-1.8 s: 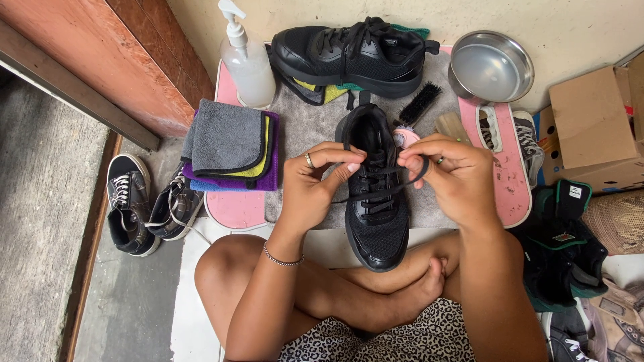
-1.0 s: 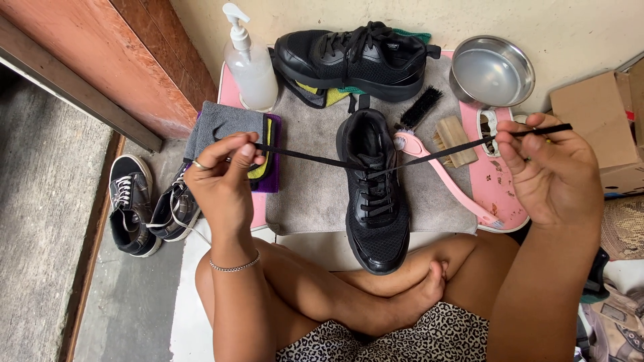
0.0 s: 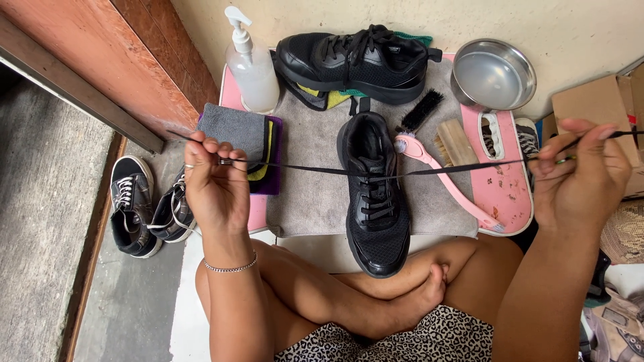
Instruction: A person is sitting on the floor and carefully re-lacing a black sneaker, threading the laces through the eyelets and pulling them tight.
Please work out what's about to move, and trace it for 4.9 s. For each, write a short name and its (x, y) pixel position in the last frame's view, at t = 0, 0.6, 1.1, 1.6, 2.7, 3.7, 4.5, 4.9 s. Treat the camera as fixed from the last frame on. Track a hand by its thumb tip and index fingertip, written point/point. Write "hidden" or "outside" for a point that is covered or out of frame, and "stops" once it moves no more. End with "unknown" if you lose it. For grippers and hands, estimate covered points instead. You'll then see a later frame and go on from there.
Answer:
left hand: (191, 145)/(199, 137) (247, 162)/(251, 161) (239, 222)/(244, 214) (379, 249)/(386, 235) (355, 175)/(366, 169) (348, 172)/(359, 167) (352, 174)/(357, 154) (353, 173)/(354, 152)
right hand: (612, 125)/(571, 121) (420, 237)/(404, 222) (590, 121)/(562, 121) (409, 303)/(392, 284) (382, 167)/(378, 169) (377, 166)/(380, 167) (369, 164)/(364, 161) (364, 162)/(360, 164)

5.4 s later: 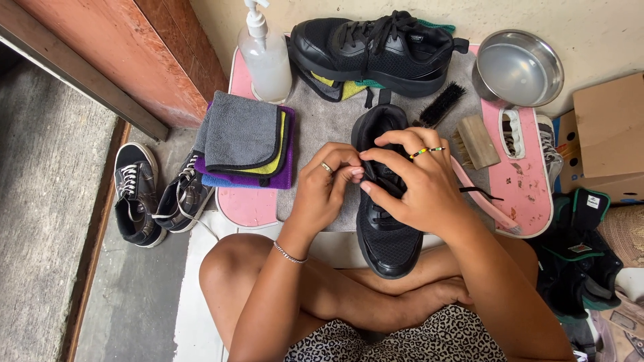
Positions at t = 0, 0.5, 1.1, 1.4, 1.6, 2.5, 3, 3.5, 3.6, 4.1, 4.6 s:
black shoelace: (380, 182) (361, 167) (389, 183) (389, 183) (391, 187) (420, 188) (400, 183) (395, 187) (397, 187) (399, 184) (402, 196)
left hand: (361, 163)/(361, 165) (114, 163)/(118, 162) (246, 151)/(222, 131) (332, 167)/(347, 175) (294, 152)/(297, 173) (412, 185)/(412, 175) (375, 172)/(379, 154) (383, 199)/(390, 183) (383, 205)/(392, 189) (351, 180)/(365, 156) (397, 220)/(400, 219)
right hand: (373, 180)/(366, 155) (368, 174)/(368, 156) (428, 199)/(424, 168) (429, 203)/(424, 186) (455, 206)/(449, 203) (555, 276)/(534, 269) (469, 213)/(452, 194) (396, 235)/(395, 203) (392, 237)/(394, 214) (440, 204)/(440, 202) (427, 221)/(425, 218)

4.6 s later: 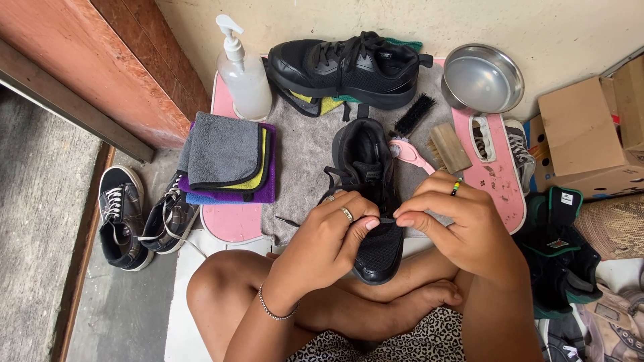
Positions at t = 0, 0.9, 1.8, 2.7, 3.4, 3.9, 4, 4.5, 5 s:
black shoelace: (375, 201) (371, 185) (368, 183) (371, 189) (371, 195) (367, 191) (366, 191) (367, 194) (372, 193)
left hand: (371, 224)/(375, 224) (381, 192)/(381, 194) (379, 186)/(377, 188) (376, 207)/(360, 157) (352, 207)/(334, 184) (333, 193)/(326, 179) (309, 192)/(307, 192) (147, 233)/(164, 212) (330, 202)/(334, 198)
right hand: (401, 223)/(399, 221) (387, 175)/(397, 172) (392, 184)/(388, 168) (412, 170)/(406, 169) outside/(641, 163) (633, 169)/(643, 161) (643, 169)/outside (631, 164)/(630, 156) (489, 190)/(519, 161)

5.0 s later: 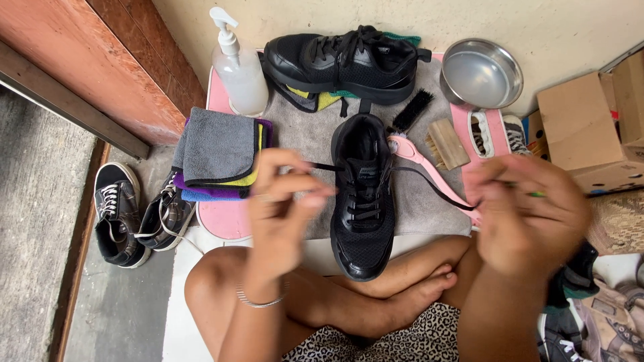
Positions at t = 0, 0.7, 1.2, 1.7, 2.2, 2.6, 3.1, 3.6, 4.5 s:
black shoelace: (364, 189) (371, 193) (372, 196) (376, 201) (377, 210) (369, 202) (363, 173) (365, 183) (365, 179)
left hand: (322, 198)/(327, 194) (387, 198)/(389, 200) (377, 205)/(387, 203) (341, 194)/(362, 171) (379, 212)/(388, 210) (344, 190)/(348, 190) (191, 163)/(188, 162) (349, 177)/(356, 163) (350, 178)/(355, 189)
right hand: (484, 185)/(514, 155) (388, 201)/(387, 192) (404, 173)/(394, 179) (416, 190)/(415, 203) (387, 210)/(392, 222) (402, 195)/(407, 207) (506, 181)/(527, 158) (382, 191)/(389, 167) (411, 175)/(401, 183)

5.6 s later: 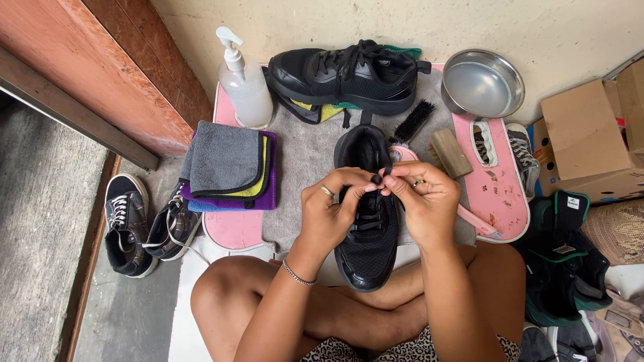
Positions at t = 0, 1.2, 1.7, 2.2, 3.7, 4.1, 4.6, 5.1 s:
black sneaker: (365, 208) (365, 208) (365, 208) (365, 208) (365, 208) (365, 208) (365, 208) (360, 221)
black shoelace: (370, 191) (366, 196) (364, 195) (342, 200) (352, 196) (352, 198) (351, 196) (295, 172)
left hand: (370, 184)/(367, 182) (367, 179)/(342, 196) (350, 172)/(365, 167) (356, 175)/(374, 168) (337, 183)/(347, 186) (331, 177)/(330, 183) (319, 172)/(318, 177) (364, 227)/(335, 156)
right hand: (389, 176)/(391, 170) (379, 186)/(376, 190) (383, 173)/(378, 182) (375, 178)/(375, 184) (422, 186)/(437, 186) (407, 192)/(434, 183) (389, 196)/(407, 196) (361, 189)/(360, 192)

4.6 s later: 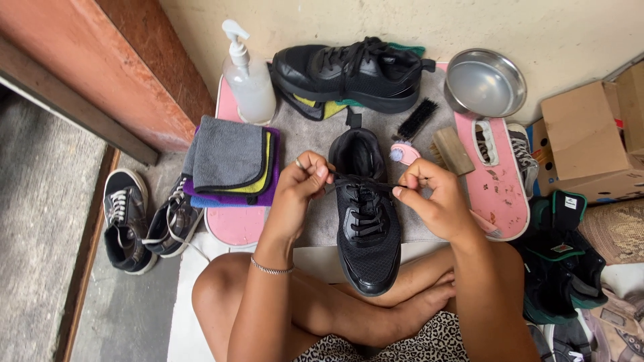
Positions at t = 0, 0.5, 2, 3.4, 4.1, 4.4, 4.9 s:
black sneaker: (365, 211) (367, 217) (328, 171) (324, 152) (321, 176) (322, 184) (334, 183)
black shoelace: (363, 189) (308, 161) stops
left hand: (325, 167)/(325, 172) (369, 223)/(343, 152) (263, 154)/(288, 146) (321, 173)/(267, 136) (258, 172)/(297, 156) (258, 163)/(308, 143) (288, 176)/(325, 164)
right hand: (394, 193)/(412, 193) (367, 185)/(365, 189) (374, 196)/(382, 139) (408, 165)/(362, 187) (370, 247)/(386, 194) (361, 280)/(394, 224) (363, 277)/(391, 221)

